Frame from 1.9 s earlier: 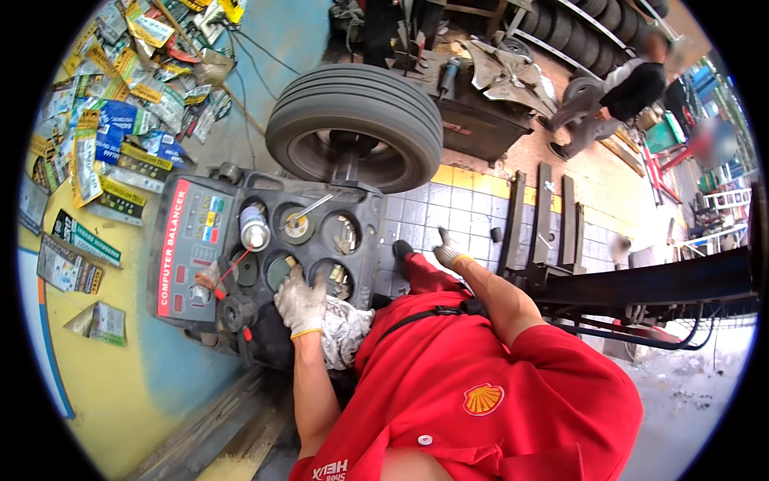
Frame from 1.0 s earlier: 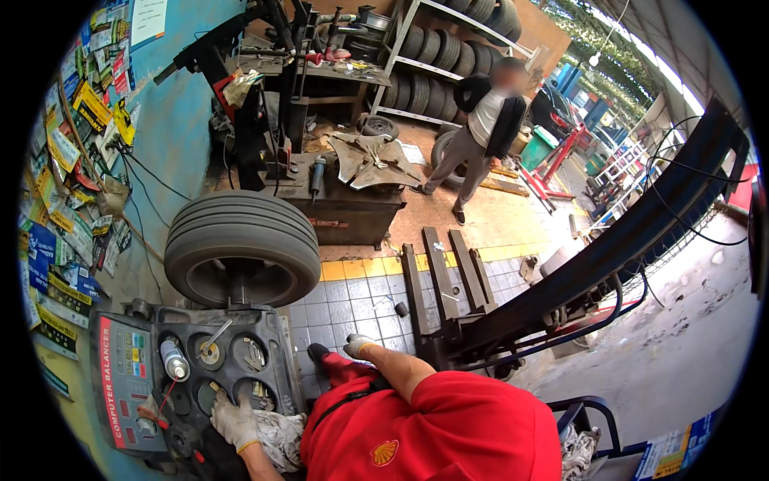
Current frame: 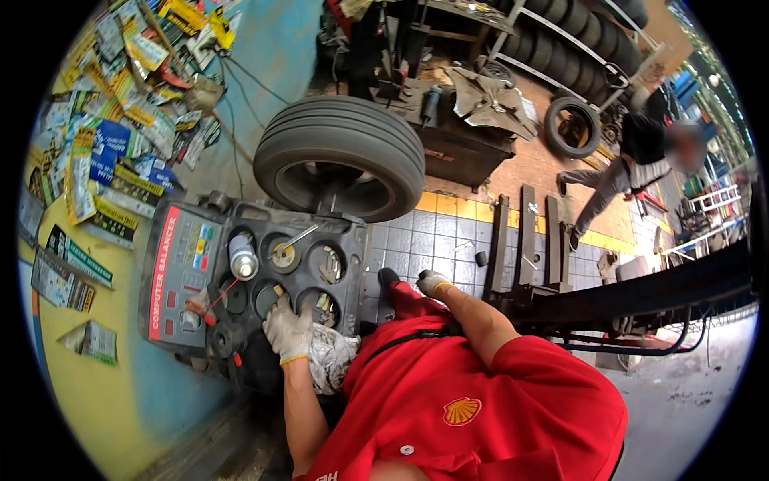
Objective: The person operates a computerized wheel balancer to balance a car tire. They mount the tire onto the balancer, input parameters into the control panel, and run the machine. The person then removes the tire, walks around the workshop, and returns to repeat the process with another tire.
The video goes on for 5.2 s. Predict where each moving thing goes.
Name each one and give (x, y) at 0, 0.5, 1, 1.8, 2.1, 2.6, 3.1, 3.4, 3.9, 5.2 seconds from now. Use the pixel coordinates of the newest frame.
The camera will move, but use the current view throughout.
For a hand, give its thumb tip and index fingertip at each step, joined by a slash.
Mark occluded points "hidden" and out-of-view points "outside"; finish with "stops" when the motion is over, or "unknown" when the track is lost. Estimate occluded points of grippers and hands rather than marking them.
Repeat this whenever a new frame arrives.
left hand: (308, 300)/(283, 297) (308, 302)/(287, 296) (309, 300)/(291, 300) (308, 302)/(287, 296) (309, 300)/(287, 297) (305, 304)/(286, 297) (305, 303)/(284, 297) (303, 303)/(284, 297) (303, 302)/(284, 296) (291, 293)/(273, 293)
right hand: (417, 281)/(420, 280) (419, 282)/(423, 277) (425, 279)/(426, 274) (424, 281)/(425, 274) (422, 280)/(424, 274) (422, 281)/(424, 275) (419, 281)/(422, 273) (381, 227)/(387, 205) (437, 288)/(443, 283) (482, 309)/(487, 310)

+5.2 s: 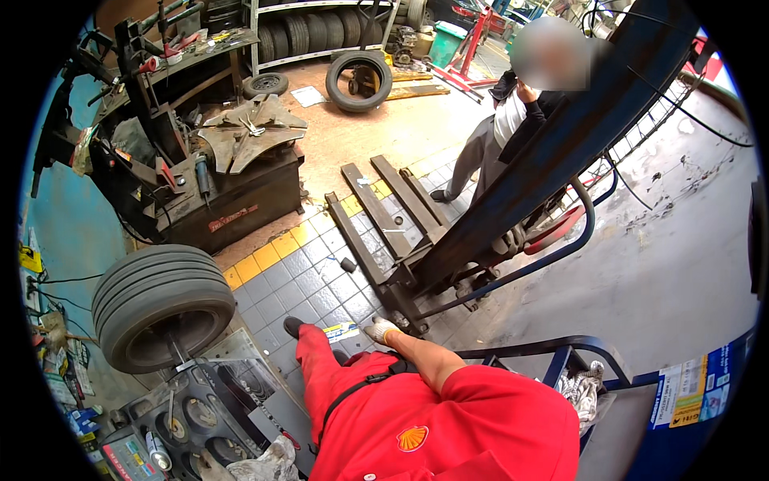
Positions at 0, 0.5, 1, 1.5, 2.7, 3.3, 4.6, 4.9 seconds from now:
right hand: (362, 329)/(371, 321) (365, 324)/(371, 317) (357, 323)/(366, 316) (360, 324)/(367, 318) (363, 321)/(367, 315) (362, 321)/(367, 314) (383, 335)/(387, 333) (376, 322)/(381, 322)

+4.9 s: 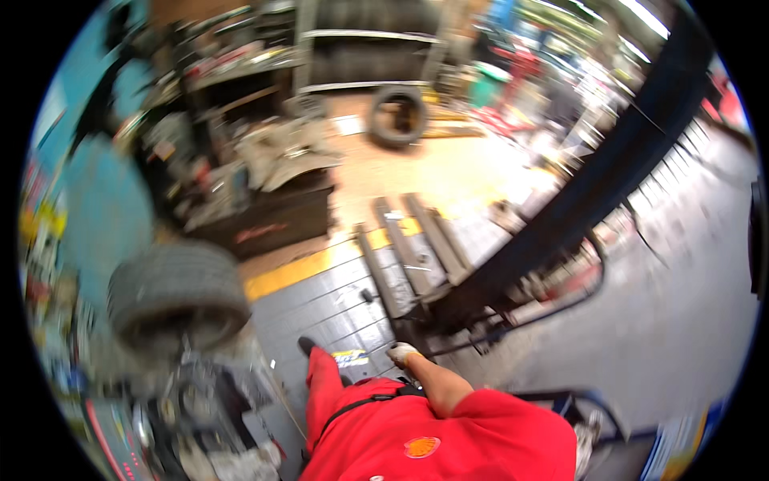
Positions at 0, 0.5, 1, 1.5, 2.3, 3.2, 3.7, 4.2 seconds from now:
car wheel with black tire: (178, 297) (178, 297) (178, 297) (178, 297) (180, 288) (176, 286) (187, 275) (192, 272)
left hand: (192, 426)/(184, 424) (190, 414)/(189, 423) (220, 384)/(213, 378) (188, 399)/(193, 398) (213, 362)/(205, 355) (223, 335)/(221, 332) (205, 338)/(208, 318) (191, 285)/(220, 262)
right hand: (398, 356)/(402, 358) (361, 325)/(366, 329) (238, 353)/(236, 381) (176, 394)/(183, 409) (187, 313)/(201, 340) (171, 304)/(175, 337) (209, 320)/(191, 311) (224, 261)/(208, 246)

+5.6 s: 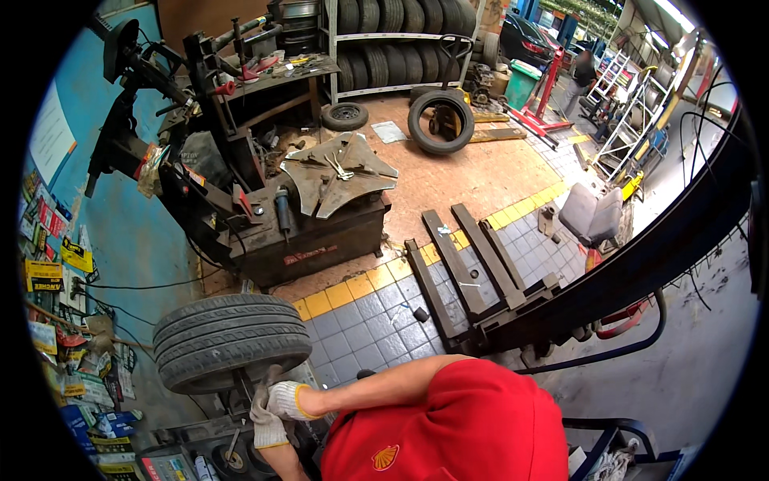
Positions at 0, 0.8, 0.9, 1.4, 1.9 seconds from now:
left hand: (260, 404)/(260, 390) (248, 415)/(241, 402) (254, 416)/(248, 404) (275, 423)/(263, 416) (278, 464)/(263, 463)
right hand: (277, 416)/(276, 416) (268, 413)/(253, 417) (289, 419)/(268, 419) (315, 398)/(294, 403) (310, 424)/(315, 428)

